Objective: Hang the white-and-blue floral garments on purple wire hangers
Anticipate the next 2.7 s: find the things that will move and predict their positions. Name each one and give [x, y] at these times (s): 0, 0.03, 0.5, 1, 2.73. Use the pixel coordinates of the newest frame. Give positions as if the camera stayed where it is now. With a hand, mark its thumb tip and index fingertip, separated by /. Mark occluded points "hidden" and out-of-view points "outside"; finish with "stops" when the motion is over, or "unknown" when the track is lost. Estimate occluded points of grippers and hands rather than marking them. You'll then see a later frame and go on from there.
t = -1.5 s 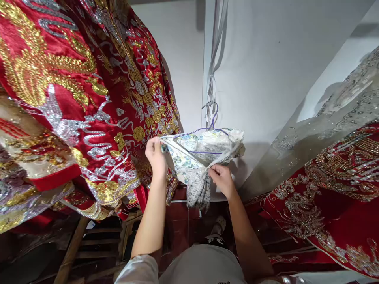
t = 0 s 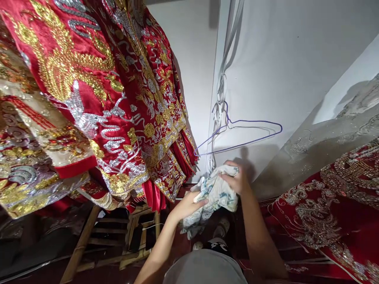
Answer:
white-and-blue floral garment: [214, 193] [214, 192] [205, 189] [204, 176] [222, 160]
purple wire hanger: [234, 132] [234, 132] [234, 132] [228, 140] [236, 121]
left hand: [206, 199]/[208, 200] [204, 200]/[205, 202] [192, 200]/[188, 201] [193, 150]/[189, 154] [191, 137]/[182, 121]
right hand: [217, 175]/[221, 173] [220, 171]/[224, 170] [213, 156]/[213, 156] [211, 162]/[209, 158] [285, 143]/[266, 139]

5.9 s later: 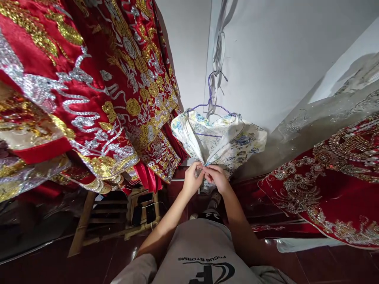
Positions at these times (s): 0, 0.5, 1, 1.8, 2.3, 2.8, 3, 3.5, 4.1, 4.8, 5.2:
white-and-blue floral garment: [219, 146] [203, 147] [201, 143] [202, 143] [213, 148] [200, 147] [205, 151] [209, 185] [207, 168] [208, 164] [208, 154]
purple wire hanger: [211, 114] [211, 114] [211, 114] [211, 114] [211, 114] [211, 114] [211, 114] [211, 114] [211, 114] [225, 124] [220, 115]
left hand: [205, 170]/[203, 169] [210, 176]/[210, 178] [212, 180]/[211, 181] [209, 182]/[207, 183] [209, 136]/[211, 129] [150, 131]/[162, 134] [168, 154]/[172, 155] [217, 157]/[216, 158] [191, 167]/[191, 172] [179, 129]/[183, 125] [176, 122]/[181, 119]
right hand: [202, 168]/[207, 176] [232, 108]/[229, 117] [210, 148]/[215, 157] [214, 137]/[214, 145] [215, 128]/[213, 138] [209, 159]/[211, 166] [208, 165]/[209, 173] [210, 171]/[206, 169] [216, 136]/[216, 139] [228, 142]/[232, 147] [242, 136]/[252, 122]

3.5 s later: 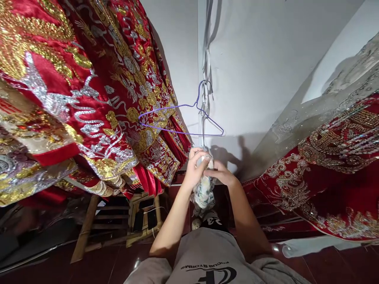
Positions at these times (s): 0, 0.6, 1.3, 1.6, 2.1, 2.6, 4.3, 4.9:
white-and-blue floral garment: [203, 183] [202, 168] [203, 164] [202, 154] [206, 154] [208, 153] [200, 156] [192, 154]
purple wire hanger: [187, 118] [187, 118] [212, 125] [208, 120] [202, 118] [203, 118] [232, 114] [204, 121]
left hand: [208, 156]/[209, 158] [186, 167]/[187, 172] [174, 132]/[178, 128] [172, 126]/[176, 123] [168, 120]/[168, 116] [170, 125]/[173, 126] [173, 151]/[189, 148] [185, 169]/[183, 164]
right hand: [203, 169]/[201, 169] [210, 137]/[210, 141] [220, 143]/[225, 147] [233, 137]/[242, 123] [243, 135]/[242, 132] unknown

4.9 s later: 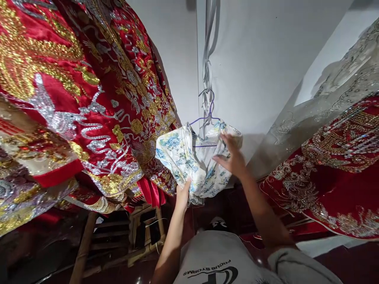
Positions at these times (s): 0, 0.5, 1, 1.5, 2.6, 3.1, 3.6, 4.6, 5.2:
white-and-blue floral garment: [197, 162] [198, 157] [211, 152] [213, 153] [209, 148] [218, 160] [225, 179] [208, 170] [201, 164]
purple wire hanger: [207, 128] [209, 126] [214, 125] [214, 125] [214, 125] [214, 125] [214, 125] [218, 129] [215, 130]
left hand: [190, 178]/[187, 172] [194, 180]/[192, 175] [210, 189]/[208, 183] [217, 186]/[217, 189] [152, 133]/[158, 135] [185, 154]/[185, 157] [226, 161]/[225, 163] [179, 158]/[178, 162] [176, 143]/[172, 148]
right hand: [213, 156]/[217, 138] [207, 176]/[209, 184] [210, 183]/[213, 193] [220, 134]/[218, 144] [216, 159]/[218, 166] [214, 172]/[219, 178] unknown

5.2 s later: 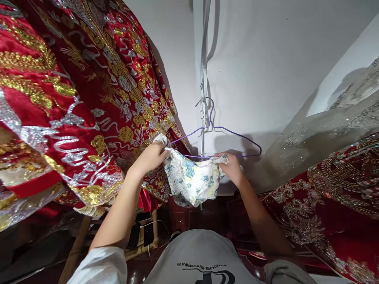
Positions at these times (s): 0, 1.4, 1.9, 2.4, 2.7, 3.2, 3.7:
white-and-blue floral garment: [193, 176] [216, 176] [205, 173] [207, 172] [216, 166] [215, 197] [186, 178]
purple wire hanger: [212, 140] [206, 135] [203, 133] [206, 134] [226, 121] [196, 155] [198, 126]
left hand: [169, 151]/[165, 157] [182, 139]/[183, 134] [161, 138]/[163, 135] [162, 146]/[162, 143] [172, 134]/[174, 127] [201, 141]/[198, 152] [201, 92]/[205, 111]

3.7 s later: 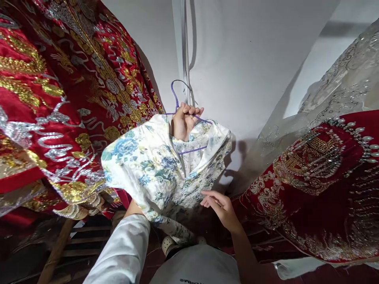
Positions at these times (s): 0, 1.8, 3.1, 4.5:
white-and-blue floral garment: [169, 174] [174, 178] [190, 177] [198, 196]
purple wire hanger: [181, 126] [186, 133] [185, 139] [185, 139]
left hand: [181, 97]/[186, 113] [152, 186]/[156, 182] [185, 154]/[186, 147] [196, 184]/[197, 171]
right hand: [208, 198]/[200, 193] [190, 182]/[194, 188] [188, 142]/[190, 150] [200, 176]/[202, 183]

